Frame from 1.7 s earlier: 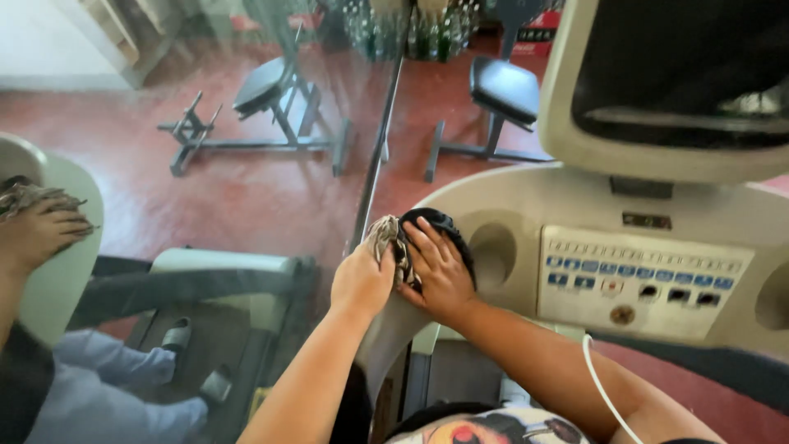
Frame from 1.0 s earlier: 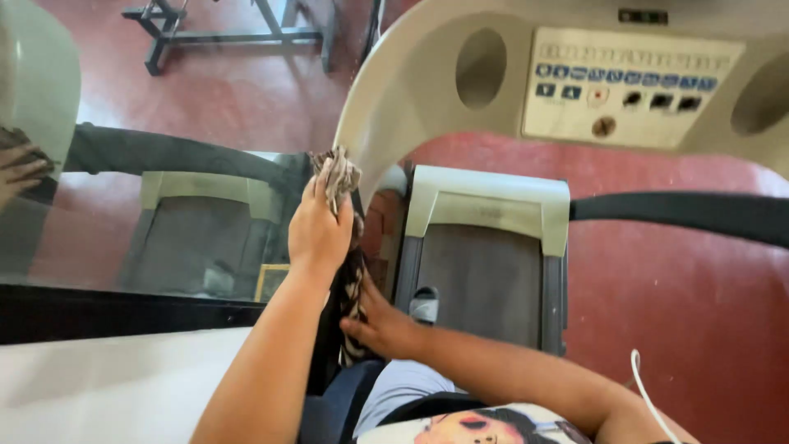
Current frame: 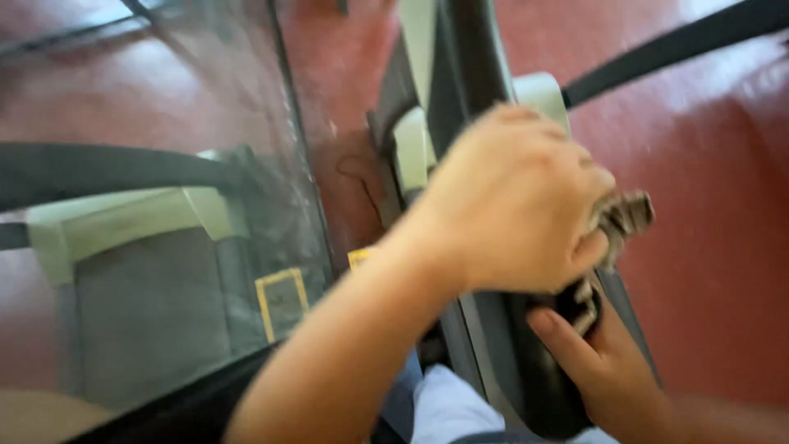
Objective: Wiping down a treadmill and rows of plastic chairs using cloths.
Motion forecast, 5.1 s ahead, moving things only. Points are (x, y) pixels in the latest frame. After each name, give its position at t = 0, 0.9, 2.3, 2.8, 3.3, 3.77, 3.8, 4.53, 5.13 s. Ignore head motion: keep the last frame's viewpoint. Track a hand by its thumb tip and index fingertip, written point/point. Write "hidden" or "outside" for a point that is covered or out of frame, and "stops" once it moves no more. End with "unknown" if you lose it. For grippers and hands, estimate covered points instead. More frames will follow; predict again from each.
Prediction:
beige-brown striped cloth: (620, 220) (468, 235) (399, 112) (375, 202) hidden hidden hidden (435, 103) (548, 122)
black cloth with white stripes: (577, 306) (519, 267) (471, 80) (480, 278) (517, 250) (497, 143) (488, 129) (512, 302) outside
left hand: (591, 225)/(571, 206) (488, 263)/(458, 199) (411, 161)/(413, 117) (396, 309)/(406, 305) (402, 274)/(409, 266) (399, 131)/(406, 128) (401, 121)/(407, 120) (513, 180)/(470, 159) unknown
right hand: (544, 320)/(540, 286) (490, 335)/(499, 244) (438, 126)/(439, 51) (471, 372)/(452, 332) (446, 368)/(473, 333) (445, 235)/(460, 204) (433, 209)/(448, 180) (505, 227)/(458, 246) outside

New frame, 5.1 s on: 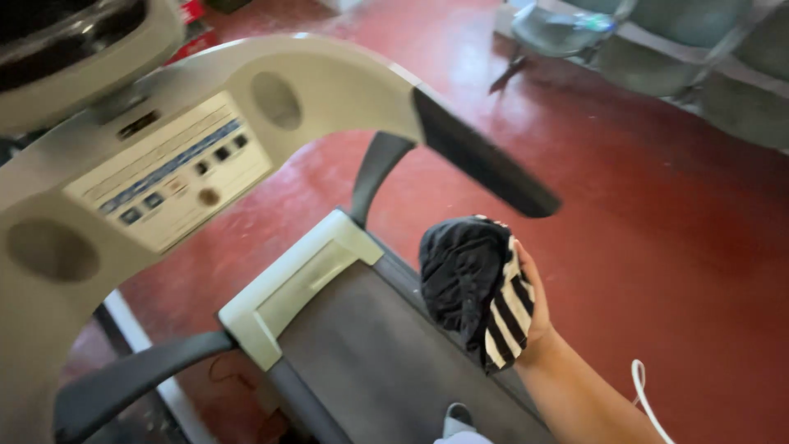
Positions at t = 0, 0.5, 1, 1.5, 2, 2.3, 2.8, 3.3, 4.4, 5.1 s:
beige-brown striped cloth: (240, 372) (320, 318) (208, 146) (226, 140) (255, 93) (336, 69) (433, 108) (440, 138) (462, 134) (465, 129)
black cloth with white stripes: (476, 290) (507, 278) (347, 137) (262, 89) (329, 52) (387, 85) (486, 180) (485, 156) (540, 204) (538, 198)
right hand: (510, 262)/(495, 278) (533, 253)/(497, 256) (340, 171)/(337, 153) (248, 117)/(237, 95) (299, 60)/(306, 33) (366, 80)/(377, 61) (481, 138)/(491, 155) (456, 147)/(472, 135) (511, 185)/(532, 186) (511, 184)/(532, 182)

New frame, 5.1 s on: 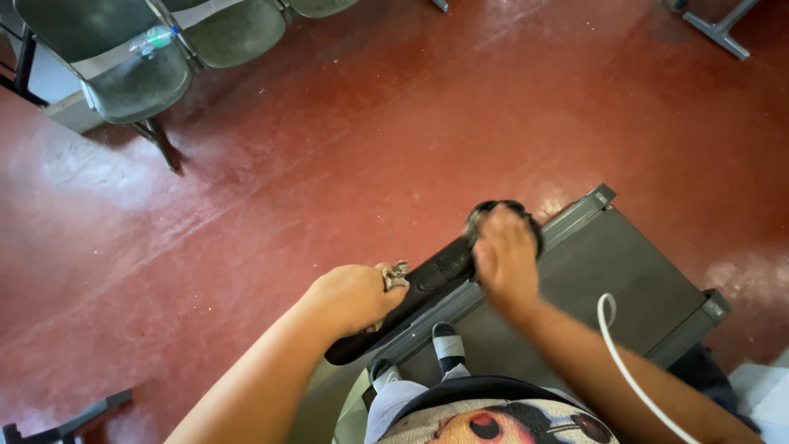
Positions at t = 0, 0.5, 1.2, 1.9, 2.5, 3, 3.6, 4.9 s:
beige-brown striped cloth: (392, 279) (399, 285) (368, 244) (381, 290) (374, 285) (399, 268) (402, 253) (460, 246)
black cloth with white stripes: (501, 228) (483, 250) (423, 297) (473, 287) (477, 234) (494, 242) (434, 334) (556, 236)
left hand: (402, 289)/(377, 291) (411, 313)/(383, 286) (371, 260)/(365, 264) (395, 288)/(371, 312) (391, 287)/(365, 312) (411, 289)/(385, 273) (418, 271)/(389, 245) (472, 263)/(449, 239)
right hand: (468, 246)/(472, 224) (462, 266)/(458, 237) (401, 294)/(408, 293) (445, 321)/(440, 309) (450, 271)/(446, 236) (502, 210)/(497, 201) (436, 283)/(433, 305) (579, 194)/(560, 207)

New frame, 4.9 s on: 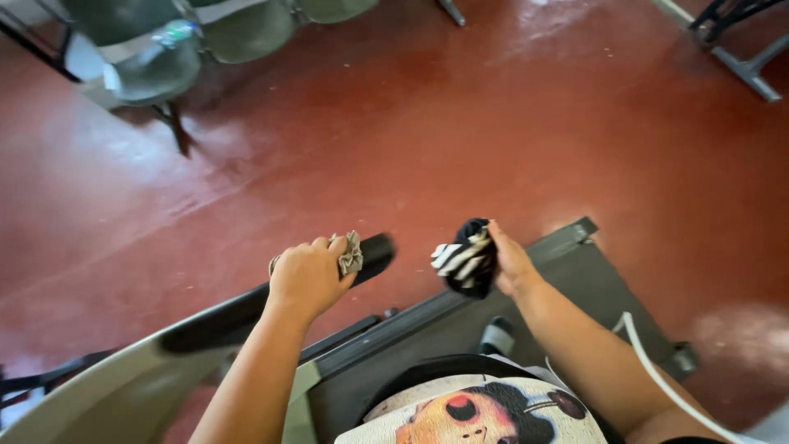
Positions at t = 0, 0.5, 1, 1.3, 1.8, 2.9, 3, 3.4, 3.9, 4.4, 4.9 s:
beige-brown striped cloth: (345, 254) (423, 212) (457, 109) (453, 70) (423, 22) outside outside outside outside stops
black cloth with white stripes: (467, 259) (522, 149) (505, 72) (488, 47) (458, 18) outside outside outside outside outside outside
left hand: (353, 272)/(337, 246) (424, 224)/(414, 213) (473, 69)/(468, 91) (469, 43)/(463, 65) (433, 18)/(437, 27) outside outside outside outside outside outside
right hand: (492, 221)/(477, 231) (562, 107)/(541, 119) (535, 57)/(521, 48) (510, 40)/(492, 19) outside outside outside outside outside outside outside

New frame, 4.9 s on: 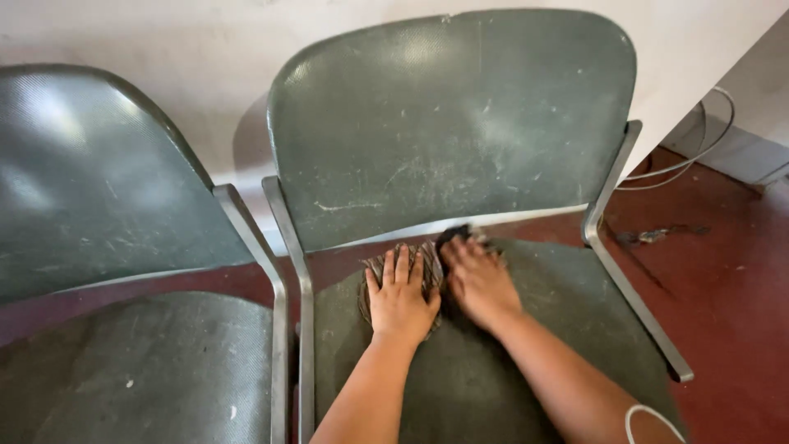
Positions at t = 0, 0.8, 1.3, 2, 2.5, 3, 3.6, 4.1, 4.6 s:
beige-brown striped cloth: (402, 281) (413, 279) (419, 309) (399, 280) (393, 278) (384, 294) (400, 298) (419, 296) (397, 286)
black cloth with white stripes: (469, 265) (495, 287) (496, 319) (461, 268) (457, 267) (468, 286) (468, 293) (482, 275) (526, 335)
left hand: (433, 288)/(417, 255) (450, 291)/(422, 254) (459, 326)/(430, 285) (434, 288)/(414, 254) (429, 278)/(408, 247) (417, 312)/(394, 274) (440, 316)/(425, 275) (443, 316)/(427, 274) (432, 292)/(404, 258)
right hand: (449, 279)/(444, 249) (479, 304)/(476, 269) (473, 332)/(473, 295) (443, 282)/(440, 247) (437, 273)/(435, 239) (449, 306)/(442, 274) (450, 303)/(444, 265) (465, 289)/(461, 254) (503, 355)/(498, 313)

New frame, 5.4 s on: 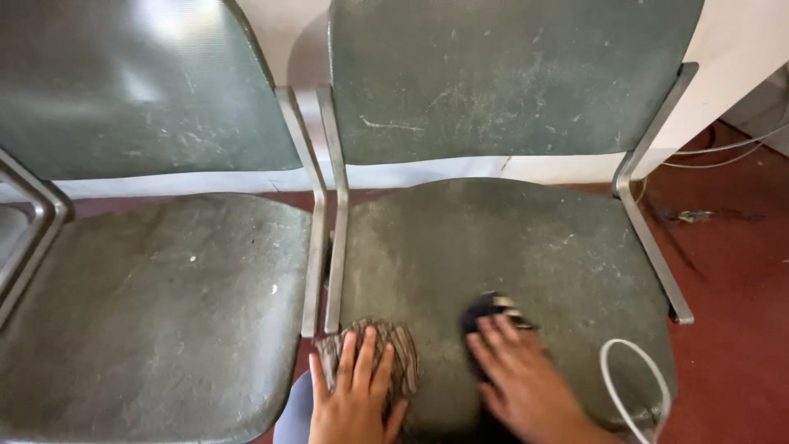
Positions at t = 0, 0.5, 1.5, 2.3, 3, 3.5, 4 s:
beige-brown striped cloth: (367, 361) (418, 265) (439, 354) (522, 249) (445, 347) (428, 232) (427, 224)
black cloth with white stripes: (499, 345) (517, 257) (516, 346) (635, 286) (540, 342) (506, 237) (493, 228)
left hand: (405, 399)/(387, 342) (454, 286)/(442, 248) (489, 392)/(471, 330) (556, 267)/(544, 225) (475, 393)/(481, 335) (456, 240)/(439, 206) (462, 240)/(441, 204)
right hand: (482, 384)/(474, 331) (492, 272)/(492, 238) (495, 381)/(496, 328) (600, 278)/(625, 233) (509, 381)/(520, 328) (491, 239)/(494, 208) (471, 236)/(476, 204)

